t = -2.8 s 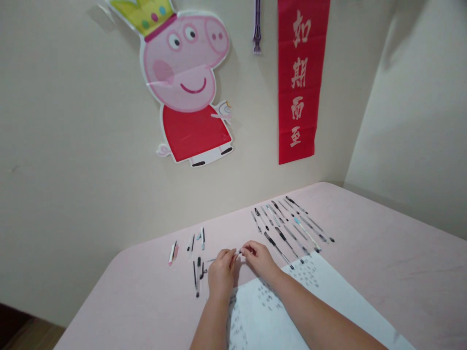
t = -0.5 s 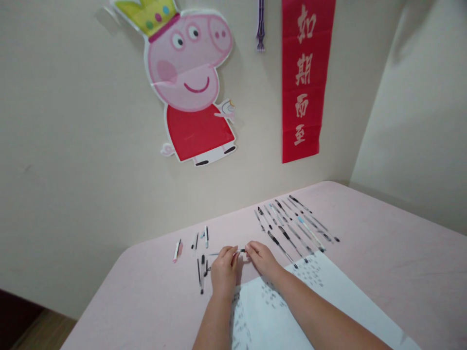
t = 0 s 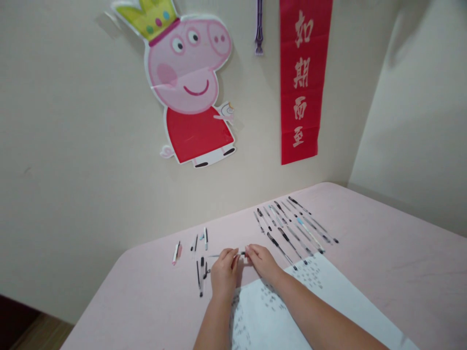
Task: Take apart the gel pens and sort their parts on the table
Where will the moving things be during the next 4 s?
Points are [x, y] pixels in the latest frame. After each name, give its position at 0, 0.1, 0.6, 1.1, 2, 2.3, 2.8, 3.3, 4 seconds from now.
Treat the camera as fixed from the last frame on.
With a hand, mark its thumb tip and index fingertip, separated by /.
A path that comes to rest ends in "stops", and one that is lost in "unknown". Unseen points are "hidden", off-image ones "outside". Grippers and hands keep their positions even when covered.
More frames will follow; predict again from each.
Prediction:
clear gel pen with black end plug: [227, 255] [226, 255] [226, 254] [226, 254] [226, 255] [226, 254] [227, 256] [229, 255] [250, 260]
left hand: [236, 256]/[239, 251] [235, 255]/[238, 251] [235, 256]/[238, 251] [235, 255]/[238, 251] [236, 255]/[238, 252] [237, 256]/[239, 251] [236, 257]/[239, 252] [236, 256]/[241, 252] [256, 267]/[262, 257]
right hand: [245, 247]/[246, 259] [244, 251]/[244, 255] [244, 249]/[245, 259] [245, 250]/[246, 259] [244, 252]/[245, 260] [244, 255]/[243, 257] [244, 254]/[244, 257] [243, 249]/[246, 262] [240, 258]/[234, 253]

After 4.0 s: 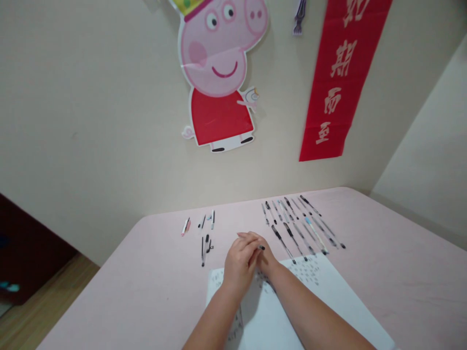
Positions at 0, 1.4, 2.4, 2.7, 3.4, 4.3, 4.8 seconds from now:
clear gel pen with black end plug: [252, 244] [268, 266] [267, 266] [267, 265] [267, 264] stops
left hand: [257, 250]/[263, 243] [268, 328]/[265, 298] stops
right hand: [242, 241]/[237, 235] [256, 277]/[255, 278] [258, 278]/[256, 278] [258, 279]/[256, 280] [259, 278]/[257, 280] [259, 277]/[258, 279] [259, 273]/[258, 276]

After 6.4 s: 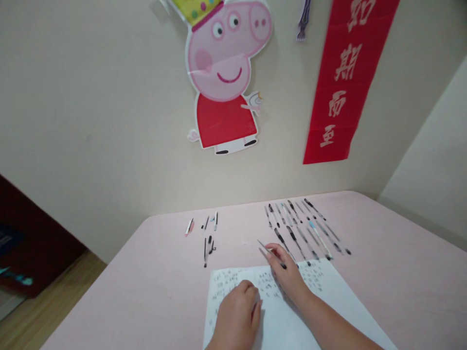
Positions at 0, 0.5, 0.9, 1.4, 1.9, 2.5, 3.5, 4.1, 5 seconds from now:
clear gel pen with black end plug: [271, 254] [274, 250] [274, 248] [274, 247] [271, 246] [269, 249] [270, 249] [262, 248] [261, 236]
left hand: [256, 299]/[261, 296] [246, 242]/[240, 238] [243, 239]/[241, 238] [242, 246]/[245, 240] [243, 250]/[248, 247] [244, 252]/[252, 248] [250, 252]/[258, 251] [247, 249]/[251, 247] [239, 246]/[243, 243]
right hand: [268, 253]/[264, 249] [268, 253]/[267, 253] [269, 251]/[267, 251] [271, 246]/[268, 246] [272, 244]/[267, 247] [268, 248]/[265, 248] [270, 246]/[268, 251] [266, 253]/[264, 248] [263, 247]/[257, 246]

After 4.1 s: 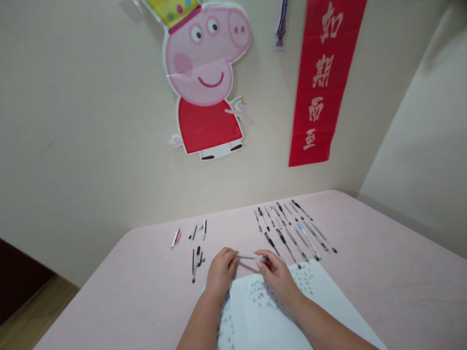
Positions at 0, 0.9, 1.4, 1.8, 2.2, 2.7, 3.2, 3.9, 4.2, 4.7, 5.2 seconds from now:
clear gel pen with black end plug: [251, 259] [251, 244] [251, 223] stops
pen barrel with black grip: [198, 254] [198, 254] [198, 254] [198, 254] [198, 254] [198, 254] [198, 254] [198, 254] [203, 257] [210, 257] [218, 257]
left hand: [237, 259]/[241, 256] [229, 257]/[233, 252] [229, 255]/[233, 253] [229, 255]/[233, 253] [228, 258]/[233, 256] [227, 261]/[234, 260] [214, 254]/[218, 249] [196, 258]/[196, 257] [198, 263]/[199, 263] [204, 266]/[206, 265] [211, 266]/[213, 265]
right hand: [257, 262]/[254, 256] [253, 255]/[247, 254] [254, 235]/[250, 227] [253, 239]/[246, 226] [241, 310]/[231, 294] [241, 298]/[231, 292] [242, 299]/[231, 296] [241, 299]/[232, 295] [241, 298]/[232, 294] [242, 299]/[232, 295] [244, 295]/[233, 292]

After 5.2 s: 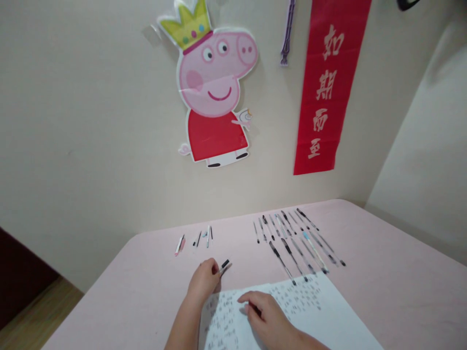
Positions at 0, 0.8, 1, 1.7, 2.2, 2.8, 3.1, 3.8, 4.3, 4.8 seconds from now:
pen barrel with black grip: [223, 265] [217, 261] [219, 264] [226, 261] [231, 264] [225, 267] [226, 268] [231, 272] [244, 276] [211, 265]
black ink refill: hidden [222, 268] [223, 268] [236, 265] [260, 279] [266, 275] [266, 273] [263, 275] [256, 274] [213, 263]
left hand: [215, 274]/[217, 273] [211, 273]/[213, 270] [211, 276]/[215, 272] [236, 274]/[226, 266] [240, 271]/[239, 271] [223, 271]/[231, 269] [227, 271]/[233, 271] [229, 278]/[240, 274] [242, 281]/[251, 282] [215, 275]/[216, 271]
right hand: [249, 306]/[238, 302] [250, 298]/[242, 297] [250, 298]/[242, 298] [256, 294]/[244, 273] [259, 284]/[252, 272] [264, 269]/[253, 269] [264, 269]/[254, 270] [262, 269]/[254, 282] [253, 278]/[249, 275] [252, 282]/[250, 270]

